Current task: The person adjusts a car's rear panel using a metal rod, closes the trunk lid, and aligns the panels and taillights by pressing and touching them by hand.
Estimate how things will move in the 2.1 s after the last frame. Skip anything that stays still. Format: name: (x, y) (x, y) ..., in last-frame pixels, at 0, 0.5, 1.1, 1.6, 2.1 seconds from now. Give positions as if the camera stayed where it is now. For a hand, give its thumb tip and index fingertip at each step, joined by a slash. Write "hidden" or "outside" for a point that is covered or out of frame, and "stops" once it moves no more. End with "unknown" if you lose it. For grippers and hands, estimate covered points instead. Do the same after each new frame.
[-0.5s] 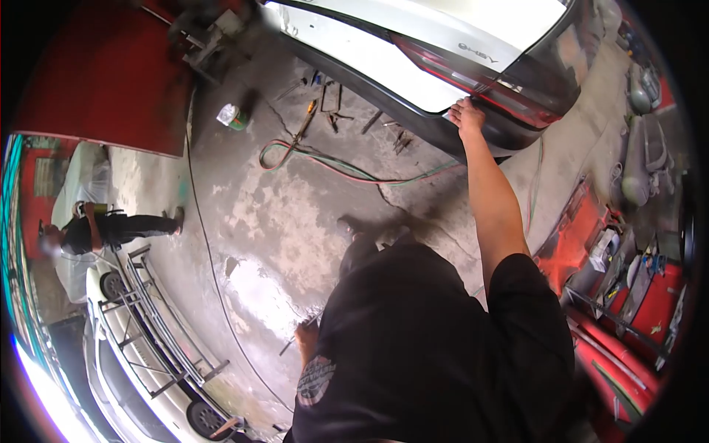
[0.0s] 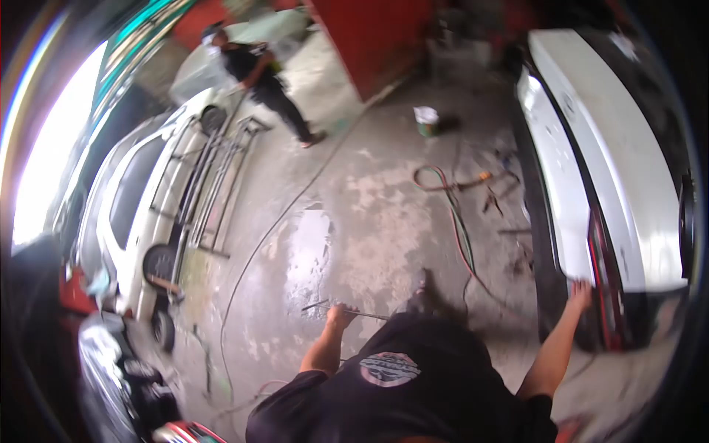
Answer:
metal rod: (346, 311) (347, 317) (349, 314) (364, 306) (366, 307)
left hand: (341, 303)/(343, 303) (343, 310)/(345, 310) (346, 307)/(348, 308) (363, 299)/(369, 299) (379, 304)/(376, 308)
right hand: (587, 286)/(585, 278) (593, 284)/(586, 276) (585, 265)/(578, 260) (502, 84)/(519, 62) (479, 326)/(479, 323)

